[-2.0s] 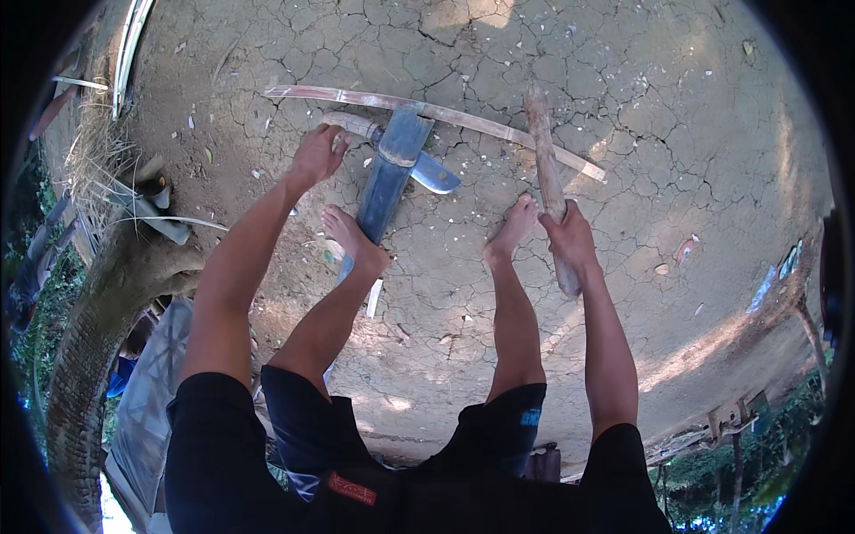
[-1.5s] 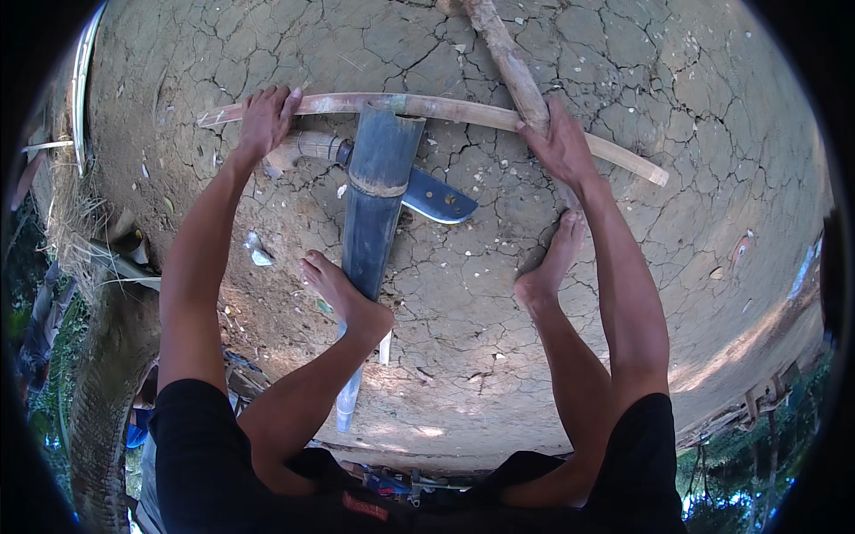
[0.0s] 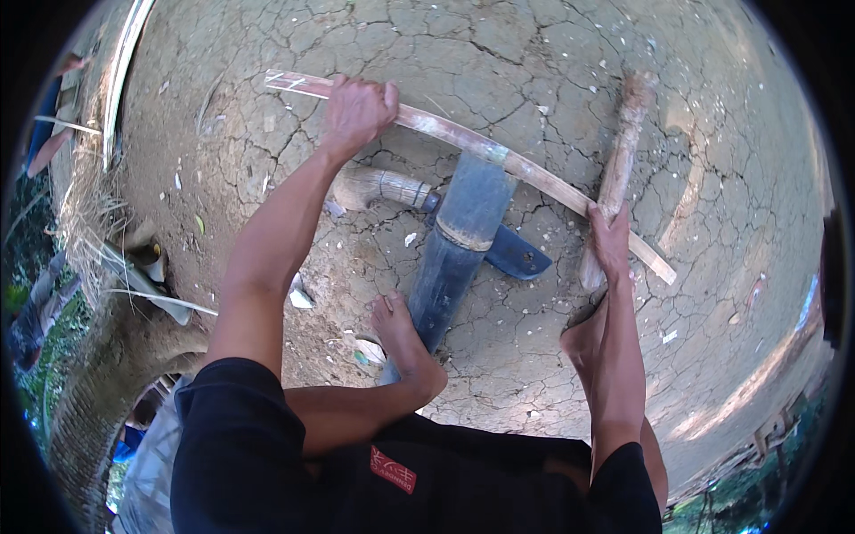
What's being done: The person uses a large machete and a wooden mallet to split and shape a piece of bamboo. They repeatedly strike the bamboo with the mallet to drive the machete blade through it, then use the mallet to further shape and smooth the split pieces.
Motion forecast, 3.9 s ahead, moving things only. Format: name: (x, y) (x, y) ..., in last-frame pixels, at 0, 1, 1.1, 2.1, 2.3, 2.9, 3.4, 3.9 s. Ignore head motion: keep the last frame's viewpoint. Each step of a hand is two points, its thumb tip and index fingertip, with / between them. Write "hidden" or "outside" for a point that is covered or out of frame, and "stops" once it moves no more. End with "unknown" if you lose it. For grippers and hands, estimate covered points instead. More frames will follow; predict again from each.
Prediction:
long pale bamboo strip: (481, 146) (487, 140) (490, 141) (501, 146) (493, 150) (497, 155) (511, 175) (510, 172)
slim wooden stick mallet: (619, 171) (638, 129) (638, 130) (618, 154) (676, 111) (612, 182) (648, 161) (694, 214)
left hand: (397, 86)/(378, 103) (415, 134)/(385, 128) (414, 134)/(385, 128) (414, 148)/(374, 151) (415, 146)/(374, 140) (416, 146)/(373, 139) (400, 142)/(363, 131) (399, 139)/(360, 128)
right hand: (592, 202)/(608, 196) (614, 170)/(634, 158) (615, 169)/(634, 158) (662, 199)/(672, 168) (679, 181)/(691, 158) (667, 235)/(669, 203) (670, 225)/(680, 202) (661, 243)/(675, 229)

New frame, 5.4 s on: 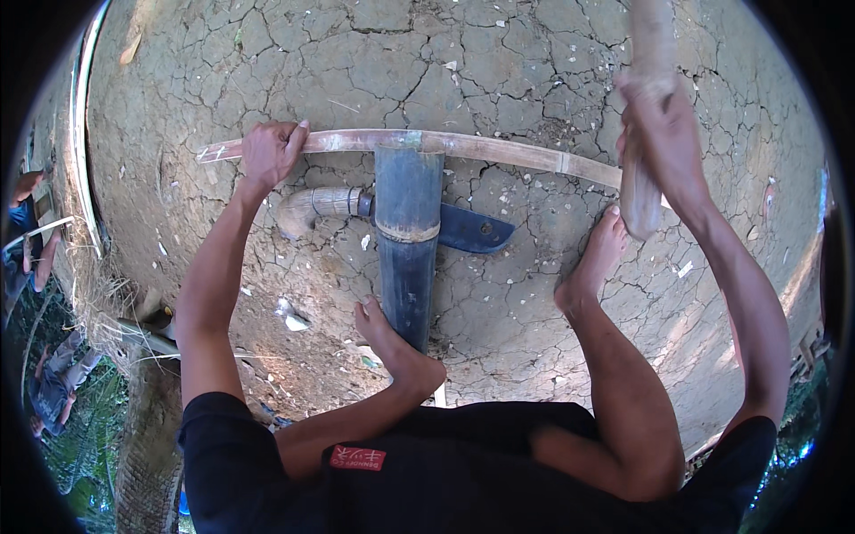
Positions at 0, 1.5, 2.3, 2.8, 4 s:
long pale bamboo strip: (434, 142) (435, 142) (444, 146) (444, 153) (453, 160)
slim wooden stick mallet: (649, 93) (641, 42) (534, 128) (517, 157) (636, 87)
left hand: (306, 126)/(293, 143) (304, 131)/(294, 146) (307, 121)/(295, 137) (307, 123)/(292, 130) (365, 238)/(342, 212)
right hand: (607, 116)/(617, 99) (597, 68)/(613, 63) (580, 144)/(596, 123) (575, 214)/(581, 175) (513, 198)/(516, 158)

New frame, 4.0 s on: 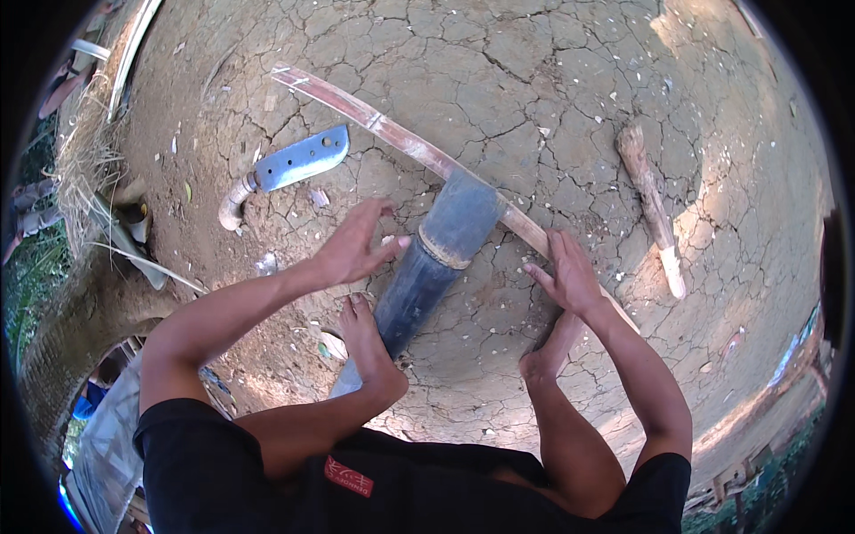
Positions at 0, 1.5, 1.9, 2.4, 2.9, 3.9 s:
dark bamboo pole: (414, 294) (398, 414) outside hidden hidden hidden
long pale bamboo strip: (501, 208) (639, 82) hidden hidden hidden hidden
left hand: (400, 239)/(386, 203) (409, 450)/(361, 409) outside unknown
right hand: (535, 264)/(552, 233) (723, 313)/(719, 305) unknown

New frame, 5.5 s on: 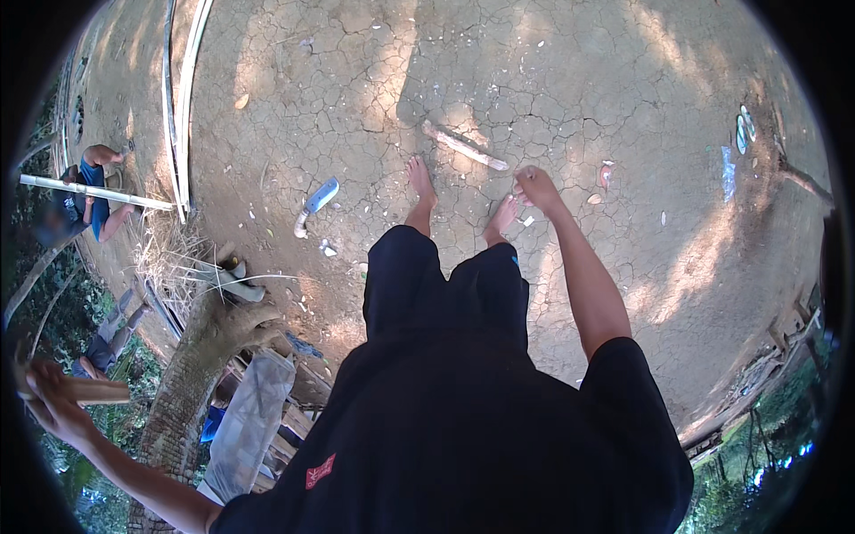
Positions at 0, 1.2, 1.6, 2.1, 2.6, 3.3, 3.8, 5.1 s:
right hand: (516, 174)/(516, 179) (554, 127)/(552, 136) (564, 115)/(563, 122) outside outside outside outside unknown

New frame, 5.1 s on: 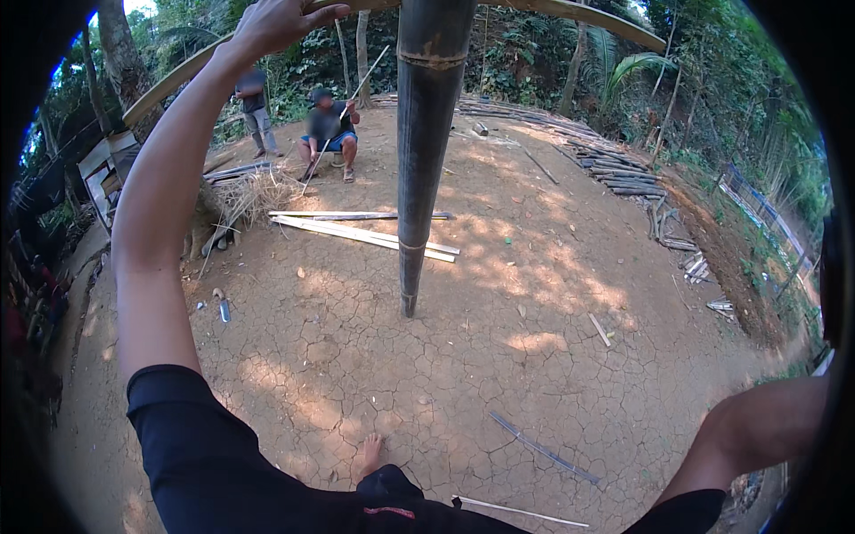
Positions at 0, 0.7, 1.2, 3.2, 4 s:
dark bamboo pole: (422, 147) (393, 355) (431, 309) (416, 125) (438, 136)
long pale bamboo strip: (488, 3) (324, 211) (372, 160) (405, 31) (487, 71)
thick wooden log mallet: hidden (498, 388) (490, 340) (571, 54) hidden
left hand: (344, 21)/(313, 26) (289, 207)/(239, 194) (313, 158)/(261, 139) (346, 38)/(319, 40) (388, 34)/(372, 34)

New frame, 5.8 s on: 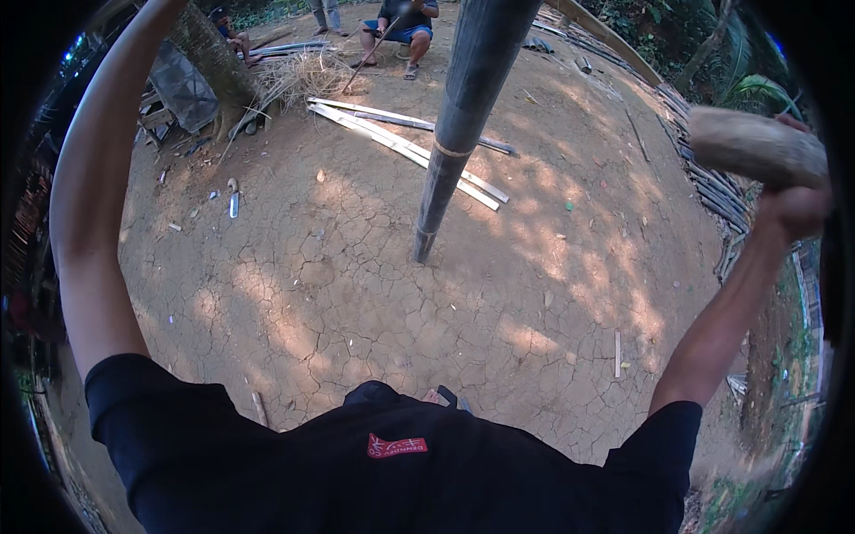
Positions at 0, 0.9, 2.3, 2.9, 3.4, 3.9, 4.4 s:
dark bamboo pole: (461, 120) (441, 36) (372, 93) (411, 96) (445, 101) (428, 73) (425, 71)
long pale bamboo strip: (594, 29) outside outside outside outside outside outside
thick wooden log mallet: (761, 147) (790, 189) outside (566, 125) (625, 109) (605, 105) hidden
right hand: (790, 139)/(765, 116) (673, 239)/(686, 209) (447, 10)/(511, 1) (461, 231)/(561, 181) (591, 127)/(589, 128) (529, 190)/(555, 172) unknown

